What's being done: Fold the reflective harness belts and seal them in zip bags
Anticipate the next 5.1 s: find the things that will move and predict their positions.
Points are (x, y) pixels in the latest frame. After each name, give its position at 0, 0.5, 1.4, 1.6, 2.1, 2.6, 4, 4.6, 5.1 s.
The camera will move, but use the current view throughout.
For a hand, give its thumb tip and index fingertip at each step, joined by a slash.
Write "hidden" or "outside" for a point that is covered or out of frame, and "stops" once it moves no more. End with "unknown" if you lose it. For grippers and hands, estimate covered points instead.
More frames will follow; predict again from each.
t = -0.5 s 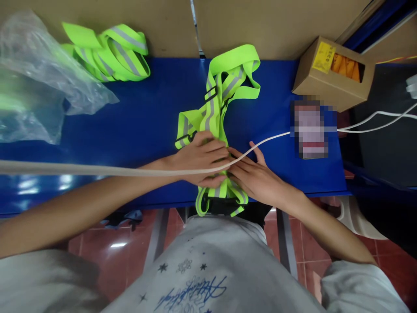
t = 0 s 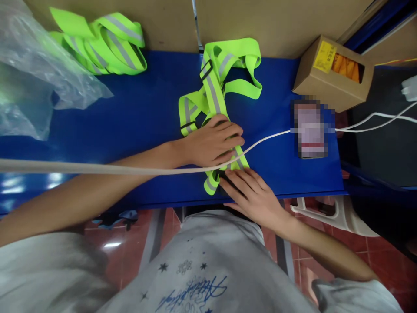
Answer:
left hand: (234, 153)/(239, 147) (235, 155)/(239, 146) (232, 140)/(234, 138) (231, 136)/(235, 131) (231, 135)/(235, 132) (234, 133)/(239, 131) (232, 125)/(241, 120) (232, 119)/(235, 116) (231, 115)/(229, 113)
right hand: (225, 208)/(220, 184) (237, 200)/(222, 193) (233, 181)/(225, 173) (229, 173)/(216, 165) (226, 190)/(219, 165) (218, 161)/(215, 154) (218, 132)/(218, 131) (219, 140)/(220, 137) (213, 163)/(213, 135)

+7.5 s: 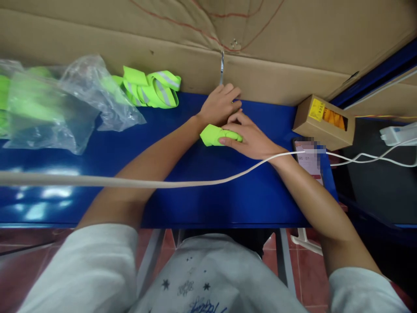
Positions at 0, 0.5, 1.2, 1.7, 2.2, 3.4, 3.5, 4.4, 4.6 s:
neon reflective harness belt: (220, 135) (221, 131) (220, 130) (226, 125) (221, 138) (225, 133) (224, 134) (267, 114) (255, 131)
clear zip bag: (51, 113) (51, 113) (51, 113) (51, 113) (51, 113) (51, 113) (53, 117) (212, 129) (211, 130)
clear zip bag: (102, 96) (102, 96) (102, 96) (102, 96) (102, 96) (102, 96) (102, 96) (164, 86) (177, 91)
left hand: (242, 111)/(238, 112) (237, 116)/(236, 115) (241, 115)/(236, 110) (222, 136)/(220, 118) (225, 148)/(221, 130) (91, 119)/(7, 104) (77, 119)/(23, 122) (200, 145)/(208, 120) (206, 137)/(209, 111)
right hand: (218, 141)/(219, 135) (220, 127)/(219, 120) (217, 142)/(219, 124) (215, 119)/(229, 131) (214, 138)/(220, 119) (218, 143)/(223, 126) (218, 143)/(222, 127) (272, 120)/(255, 111) (261, 138)/(243, 128)

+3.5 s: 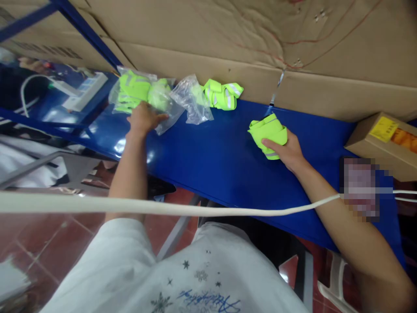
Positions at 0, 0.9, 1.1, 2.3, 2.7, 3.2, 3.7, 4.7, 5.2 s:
neon reflective harness belt: (268, 136) (316, 122) (300, 135) (289, 137) (300, 128) (292, 131) (297, 127) (286, 134) (293, 130)
clear zip bag: (164, 108) (265, 126) (262, 127) (267, 123) (263, 108) (265, 110) (266, 104) (266, 106) (262, 110)
clear zip bag: (193, 99) (237, 92) (245, 110) stops
left hand: (172, 111)/(149, 109) (250, 138)/(259, 121) (255, 133)/(261, 114) (279, 143)/(267, 133) (260, 126)/(260, 118) (276, 140)/(279, 114) (270, 127)/(277, 113) (268, 118)/(268, 119) (276, 121)/(273, 124)
right hand: (261, 142)/(267, 130) (321, 127)/(304, 119) (306, 141)/(289, 132) (278, 145)/(283, 128) (299, 136)/(294, 122) (291, 134)/(289, 124) (297, 130)/(295, 121) (279, 138)/(286, 128) (290, 137)/(292, 125)

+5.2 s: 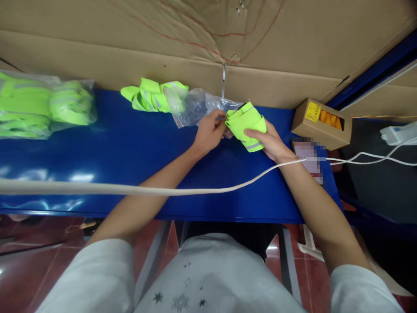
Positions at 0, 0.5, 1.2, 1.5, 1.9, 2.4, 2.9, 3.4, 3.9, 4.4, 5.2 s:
neon reflective harness belt: (246, 125) (243, 132) (246, 129) (246, 128) (244, 131) (242, 129) (240, 131) (240, 122) (238, 120) (231, 127) (227, 126)
clear zip bag: (212, 109) (212, 107) (220, 94) (212, 100) (219, 92) (222, 97) (228, 87) (227, 85) (213, 108) (205, 108) (206, 111)
left hand: (229, 118)/(229, 122) (233, 120)/(229, 123) (235, 123)/(231, 123) (234, 127)/(240, 117) (240, 132)/(247, 126) (236, 124)/(238, 113) (238, 135)/(246, 128) (245, 136)/(246, 127) (237, 127)/(230, 125) (229, 120)/(224, 124) (232, 122)/(230, 125)
right hand: (244, 133)/(245, 119) (237, 143)/(236, 118) (239, 128)/(242, 113) (243, 124)/(251, 113) (236, 132)/(242, 119) (230, 138)/(253, 100) (231, 140)/(246, 102) (236, 136)/(247, 105) (242, 129)/(239, 118) (235, 135)/(225, 133) (228, 145)/(224, 130)

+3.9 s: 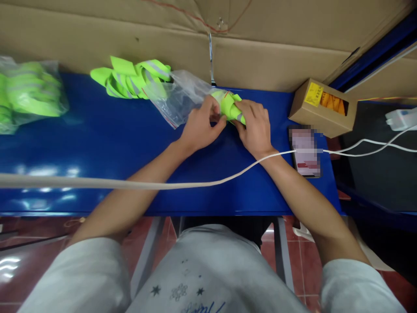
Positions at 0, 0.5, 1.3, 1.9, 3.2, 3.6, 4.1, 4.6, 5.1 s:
neon reflective harness belt: (229, 106) (221, 115) (217, 113) (221, 103) (205, 101) (219, 144) (220, 160) (223, 176) (224, 176)
clear zip bag: (199, 91) (190, 92) (191, 95) (216, 92) (210, 100) (220, 141) (219, 159) (222, 175) (225, 170)
left hand: (228, 114)/(220, 112) (219, 106)/(215, 111) (221, 108)/(220, 111) (230, 125)/(229, 121) (200, 90)/(209, 91) (213, 128)/(215, 115) (228, 138)/(226, 126) (239, 157)/(235, 145) (238, 155)/(233, 152)
right hand: (233, 116)/(230, 103) (226, 124)/(215, 121) (219, 135)/(214, 117) (224, 119)/(230, 110) (230, 112)/(235, 110) (237, 107)/(238, 115) (226, 135)/(226, 136) (229, 145)/(232, 149) (238, 130)/(238, 121)

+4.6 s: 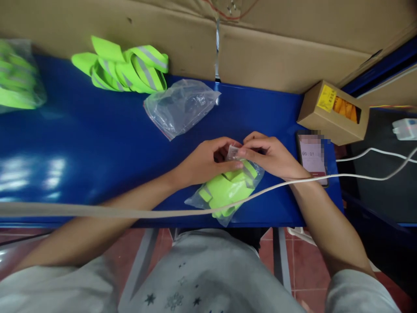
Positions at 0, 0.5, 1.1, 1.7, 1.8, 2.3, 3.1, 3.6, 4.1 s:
neon reflective harness belt: (228, 187) (229, 187) (227, 184) (226, 185) (226, 185) (225, 184) (220, 175) (219, 177) (218, 164)
clear zip bag: (227, 185) (230, 180) (226, 182) (225, 182) (225, 182) (224, 181) (219, 172) (218, 174) (218, 160)
left hand: (246, 167)/(241, 151) (246, 164)/(239, 159) (240, 146)/(238, 149) (235, 146)/(234, 146) (235, 147)/(234, 146) (236, 145)/(233, 147) (235, 141)/(231, 143) (235, 142)/(231, 145) (227, 127)/(221, 130)
right hand: (237, 154)/(239, 157) (247, 137)/(246, 125) (235, 155)/(241, 154) (235, 152)/(237, 150) (235, 153)/(238, 151) (234, 153)/(238, 152) (235, 147)/(238, 147) (233, 150)/(238, 150) (240, 142)/(249, 145)

